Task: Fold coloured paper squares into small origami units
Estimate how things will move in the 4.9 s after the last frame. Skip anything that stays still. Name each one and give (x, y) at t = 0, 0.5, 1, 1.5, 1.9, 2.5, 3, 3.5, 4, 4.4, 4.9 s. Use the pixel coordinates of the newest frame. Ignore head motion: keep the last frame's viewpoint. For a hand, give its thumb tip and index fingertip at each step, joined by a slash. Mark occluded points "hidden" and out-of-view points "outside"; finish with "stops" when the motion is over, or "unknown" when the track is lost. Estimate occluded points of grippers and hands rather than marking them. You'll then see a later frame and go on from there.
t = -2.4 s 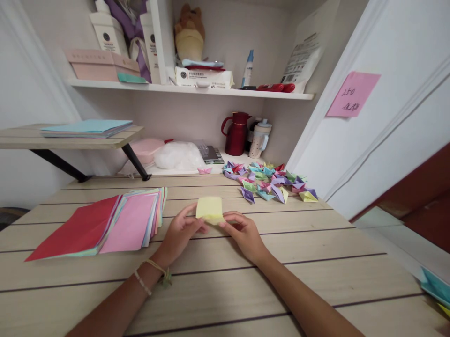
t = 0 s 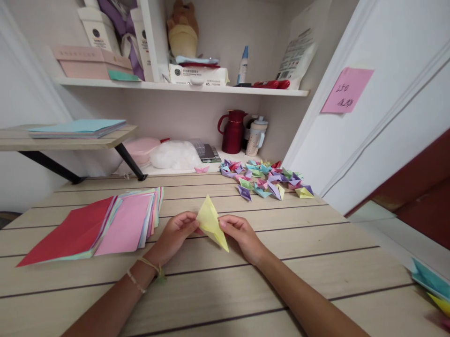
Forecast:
yellow origami paper: (212, 223) (213, 231) (211, 235) (208, 237) (211, 226) (210, 226) stops
left hand: (201, 222)/(202, 222) (203, 227)/(204, 226) (202, 223)/(204, 221) (204, 227)/(204, 214) (202, 223)/(198, 216) (202, 226)/(203, 220) (204, 226)/(205, 224) (206, 230)/(205, 228) (211, 238)/(207, 218) (212, 243)/(211, 217) (210, 235)/(209, 216)
right hand: (221, 224)/(214, 225) (220, 226)/(219, 226) (216, 228)/(214, 222) (220, 235)/(214, 228) (219, 225)/(221, 225) (222, 221)/(218, 221) (216, 228)/(210, 223) (214, 230)/(207, 224) (215, 232)/(207, 223) (218, 229)/(211, 220) (214, 232)/(208, 224)

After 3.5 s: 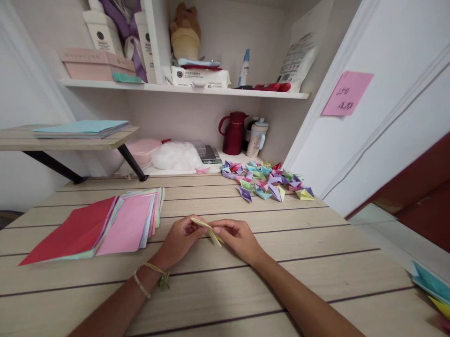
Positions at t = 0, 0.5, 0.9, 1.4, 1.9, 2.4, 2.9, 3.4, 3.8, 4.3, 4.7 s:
left hand: (207, 230)/(206, 229) (213, 238)/(208, 219) (213, 243)/(212, 217) (211, 236)/(210, 217) (209, 236)/(210, 212) (208, 235)/(207, 207) (206, 229)/(209, 214) (206, 227)/(206, 211) (206, 227)/(209, 212) (204, 222)/(199, 213) (206, 228)/(207, 224)

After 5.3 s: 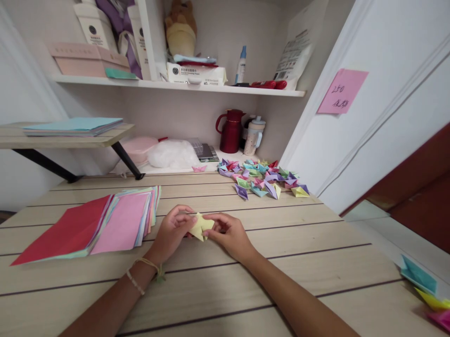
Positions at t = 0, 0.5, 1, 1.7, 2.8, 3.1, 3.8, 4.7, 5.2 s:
left hand: (198, 219)/(195, 214) (204, 234)/(203, 218) (201, 227)/(202, 226) (201, 227)/(204, 228) (202, 225)/(202, 221) (203, 228)/(206, 220) (201, 226)/(205, 224) (199, 222)/(198, 222) (201, 226)/(201, 214)
right hand: (205, 235)/(204, 220) (208, 230)/(207, 219) (207, 230)/(205, 227) (210, 223)/(209, 228) (208, 226)/(209, 220) (209, 225)/(214, 229) (208, 226)/(206, 223) (208, 229)/(206, 226) (208, 228)/(206, 213)

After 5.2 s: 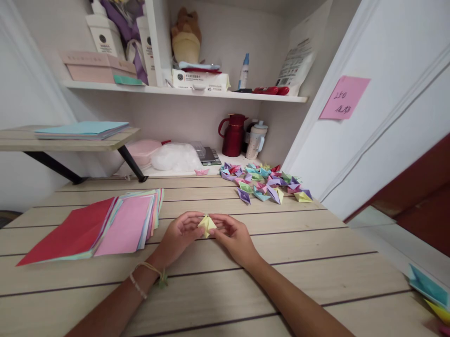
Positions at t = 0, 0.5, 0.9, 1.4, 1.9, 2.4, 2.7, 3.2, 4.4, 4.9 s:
yellow origami paper: (207, 225) (206, 229) (206, 227) (209, 221) (208, 224) (207, 224) (211, 226) (207, 227) (208, 222) (201, 214)
left hand: (204, 230)/(204, 218) (206, 238)/(206, 225) (206, 236)/(204, 221) (202, 226)/(202, 231) (201, 224)/(194, 237) (203, 231)/(202, 221) (204, 230)/(201, 223) (201, 224)/(201, 216) (197, 222)/(193, 212) (188, 214)/(185, 204)
right hand: (211, 232)/(209, 217) (212, 232)/(212, 227) (213, 231)/(212, 217) (214, 226)/(212, 218) (209, 237)/(209, 221) (214, 228)/(215, 224) (215, 226)/(218, 222) (213, 234)/(216, 220) (217, 227)/(220, 210) (212, 233)/(216, 209)

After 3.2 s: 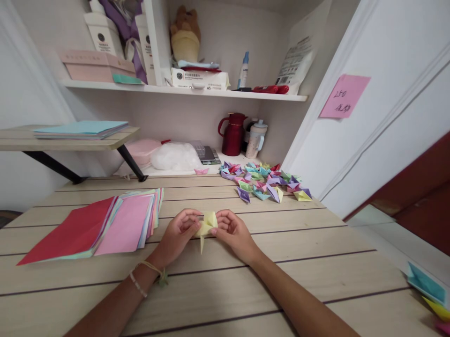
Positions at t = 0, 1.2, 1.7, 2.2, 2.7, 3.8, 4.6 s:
yellow origami paper: (207, 226) (208, 221) (201, 213) (203, 226) (206, 217) (204, 213) (214, 219)
left hand: (201, 223)/(201, 215) (196, 221)/(193, 211) (188, 213)/(185, 203) (187, 212)/(185, 205) (209, 232)/(209, 231) (194, 224)/(199, 222) (197, 220)/(194, 237)
right hand: (213, 233)/(216, 219) (217, 225)/(219, 209) (212, 232)/(216, 208) (217, 228)/(213, 223) (215, 225)/(218, 225) (215, 229)/(221, 204) (224, 216)/(227, 226)

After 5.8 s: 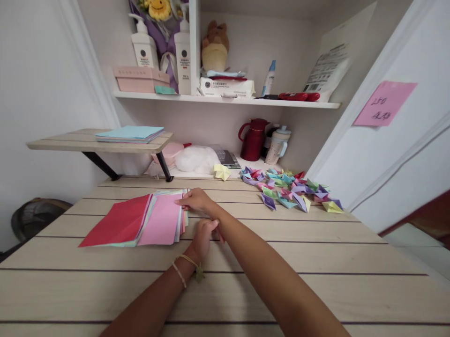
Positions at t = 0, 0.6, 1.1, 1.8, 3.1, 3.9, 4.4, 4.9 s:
pink origami paper: (161, 219) (208, 192) (245, 229) (250, 228) (234, 217) (238, 210) (240, 221) (239, 222)
left hand: (217, 220)/(221, 240) (227, 219)/(233, 226) (218, 213)/(218, 200) (234, 233)/(237, 226) (229, 221)/(228, 217) (233, 223)/(225, 208) (233, 226)/(230, 211) (233, 224)/(225, 213)
right hand: (174, 205)/(184, 208) (228, 187)/(229, 189) (267, 214)/(269, 221) (269, 213)/(262, 210) (245, 239)/(240, 219) (248, 229)/(245, 227) (244, 241)/(241, 217) (250, 224)/(245, 211)

